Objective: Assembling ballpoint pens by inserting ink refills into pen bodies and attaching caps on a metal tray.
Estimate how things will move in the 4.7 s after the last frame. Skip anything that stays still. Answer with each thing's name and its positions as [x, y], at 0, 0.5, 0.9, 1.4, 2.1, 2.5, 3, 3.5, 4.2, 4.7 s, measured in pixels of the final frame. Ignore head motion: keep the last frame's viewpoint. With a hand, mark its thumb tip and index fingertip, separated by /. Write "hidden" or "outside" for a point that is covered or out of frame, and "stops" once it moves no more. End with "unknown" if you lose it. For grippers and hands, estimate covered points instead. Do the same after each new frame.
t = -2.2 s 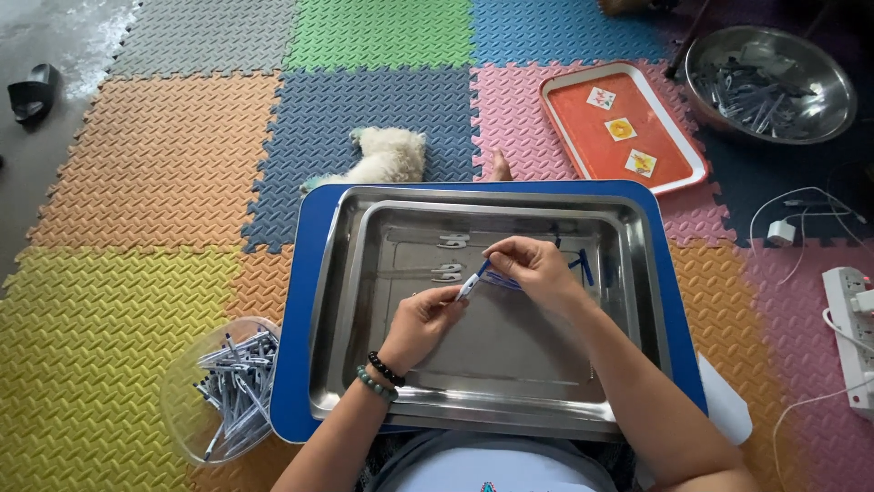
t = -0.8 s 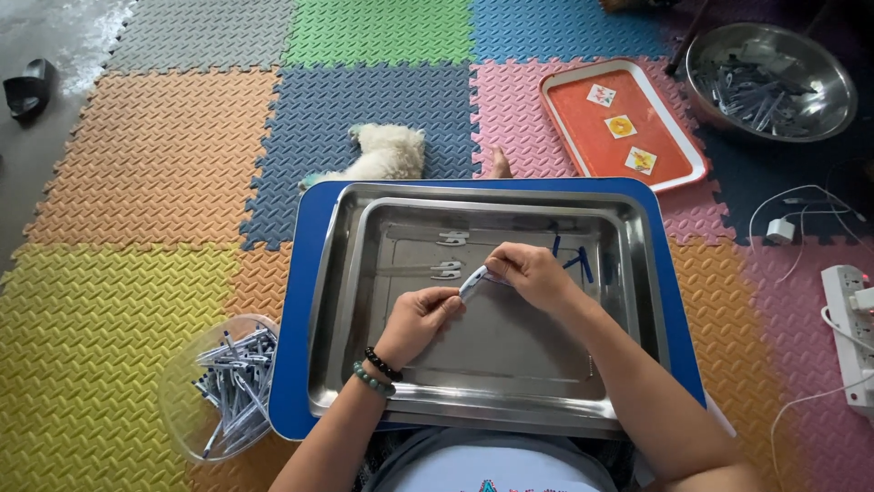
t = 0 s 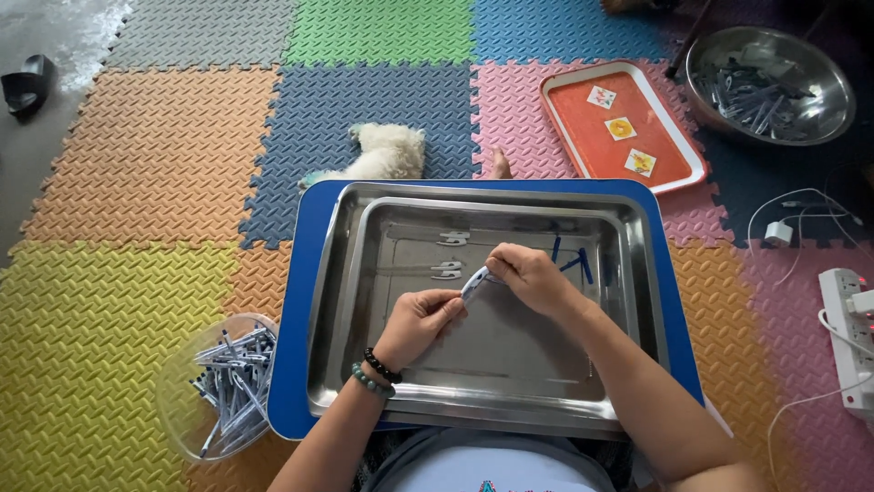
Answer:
clear pen body with white clip: [464, 292] [467, 294] [466, 293] [232, 335] hidden hidden hidden hidden hidden hidden
clear pen body with white clip: [432, 275] [432, 275] [432, 275] [432, 275] [431, 277] [456, 280] [472, 294] [460, 291] [454, 285] [456, 284]
left hand: [458, 302]/[465, 300] [461, 306]/[465, 300] [456, 304]/[462, 296] [225, 359]/[224, 355] [425, 277]/[427, 275] [449, 286]/[455, 277] [466, 307]/[476, 288] [458, 296]/[466, 280] stops
right hand: [491, 258]/[491, 275] [490, 250]/[503, 282] [493, 247]/[499, 282] [495, 261]/[489, 259] [509, 243]/[502, 238] [541, 226]/[544, 213] [496, 265]/[497, 258] [548, 254]/[547, 254] [565, 328]/[560, 323] [549, 275]/[552, 263]

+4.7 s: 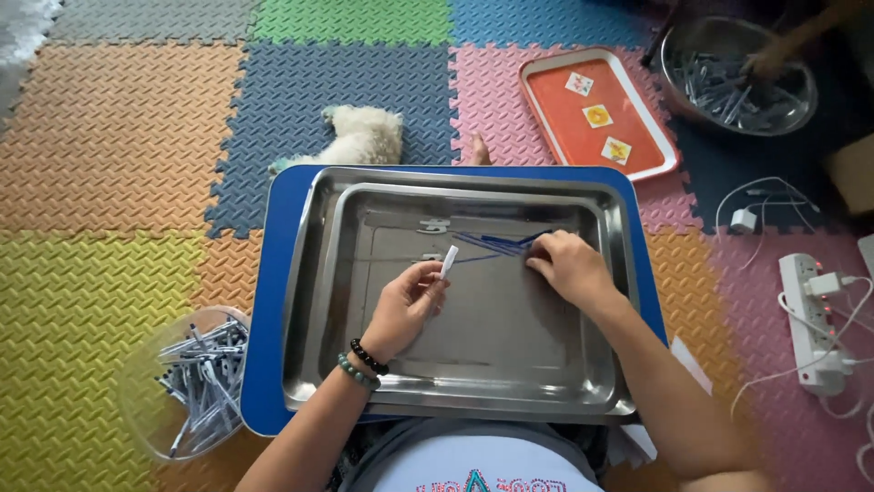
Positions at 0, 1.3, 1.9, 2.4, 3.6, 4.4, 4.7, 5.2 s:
clear pen body with white clip: [441, 276] [439, 274] [450, 286] [441, 275] [451, 287] stops
blue pen plunger: hidden hidden hidden [501, 225] [475, 255] hidden hidden hidden
thin blue ink refill: [503, 254] [484, 242] [481, 246] hidden hidden hidden hidden hidden
left hand: [440, 283]/[445, 268] [438, 285]/[443, 270] [448, 296]/[458, 279] [439, 282]/[447, 267] [444, 297]/[454, 281] stops
right hand: [533, 264]/[536, 252] [511, 234]/[508, 232] [525, 208]/[518, 206] [511, 236]/[510, 227] [480, 245]/[480, 242] [478, 264]/[477, 264] stops

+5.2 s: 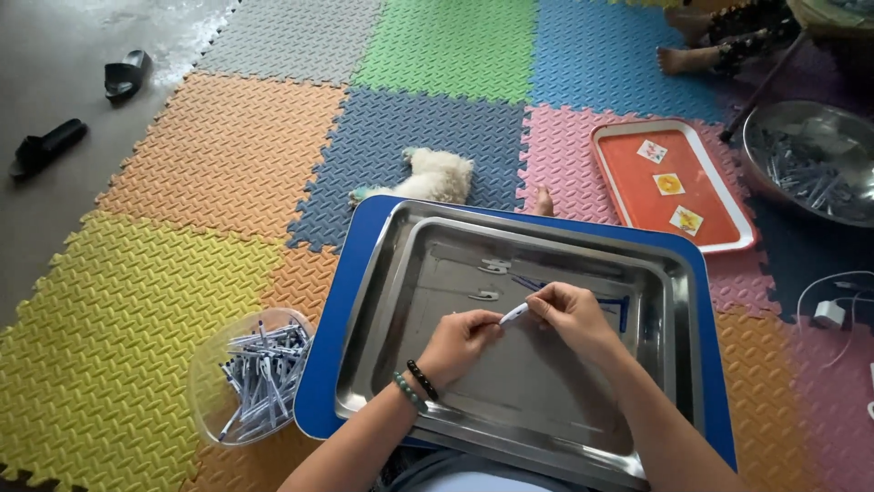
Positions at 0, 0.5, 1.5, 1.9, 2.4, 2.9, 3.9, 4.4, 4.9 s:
clear pen body with white clip: [503, 321] [502, 323] [501, 327] [468, 305] hidden hidden hidden hidden hidden
clear pen body with white clip: [467, 294] [467, 294] [467, 294] [467, 294] [467, 294] [469, 303] [498, 318] [494, 313] [485, 307]
left hand: [493, 331]/[503, 323] [496, 332]/[505, 327] [495, 337]/[502, 330] [456, 321]/[469, 306] [279, 328]/[268, 315] [462, 304]/[467, 303] [494, 324]/[505, 316] [491, 320]/[502, 313] [484, 309]/[492, 301]
right hand: [532, 302]/[528, 308] [532, 299]/[527, 301] [529, 286]/[530, 320] [540, 319]/[541, 323] [559, 420]/[557, 416] [542, 296]/[541, 288] [518, 295]/[518, 292] [545, 300]/[548, 287] [557, 289]/[559, 287]

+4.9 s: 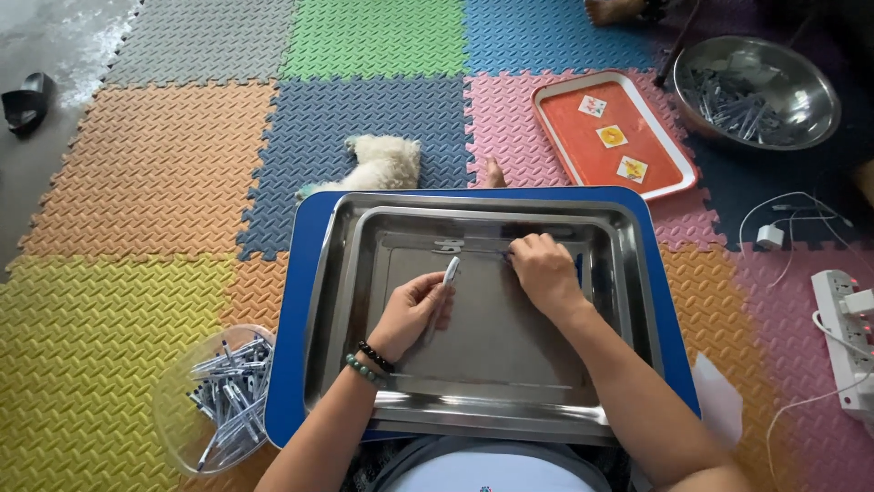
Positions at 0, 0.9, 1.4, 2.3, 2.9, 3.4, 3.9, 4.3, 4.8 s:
clear pen body with white clip: [444, 286] [455, 296] [441, 282] [458, 297] [455, 297] [456, 297] [461, 301] stops
blue pen plunger: hidden hidden [512, 264] [487, 257] [484, 265] [483, 275] hidden hidden hidden
thin blue ink refill: [494, 253] [483, 272] hidden hidden hidden hidden hidden hidden hidden
left hand: [444, 287]/[452, 278] [451, 299]/[462, 292] [440, 282]/[450, 270] [456, 304]/[466, 291] [451, 304]/[462, 290] [450, 303]/[461, 293] [450, 315]/[458, 311] [454, 310]/[462, 307] [457, 312]/[464, 307]
right hand: [516, 257]/[517, 254] [493, 262]/[481, 255] [519, 263]/[522, 255] [493, 253]/[491, 237] [493, 256]/[490, 254] [488, 264]/[486, 270] [493, 263]/[493, 272] [495, 259]/[495, 270] [495, 249]/[505, 279]

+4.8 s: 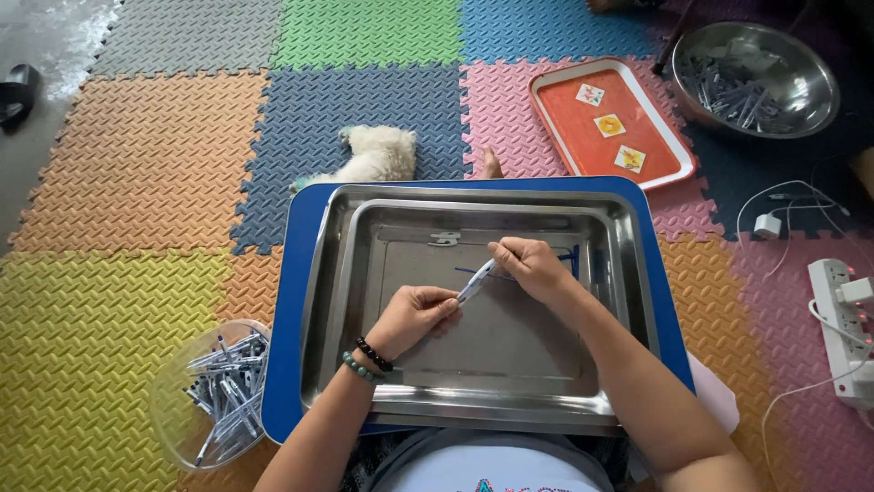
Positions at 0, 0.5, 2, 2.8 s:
clear pen body with white clip: [464, 295] [429, 275] hidden hidden
clear pen body with white clip: [429, 243] [429, 243] [421, 253] [464, 292]
clear pen body with white clip: [432, 236] [432, 236] [425, 245] [429, 268]
left hand: [455, 305]/[463, 301] [414, 300]/[427, 286] [404, 253]/[409, 255] [457, 300]/[462, 291]
right hand: [493, 242]/[503, 272] [490, 256]/[486, 273] [484, 289]/[478, 277] [491, 263]/[491, 257]

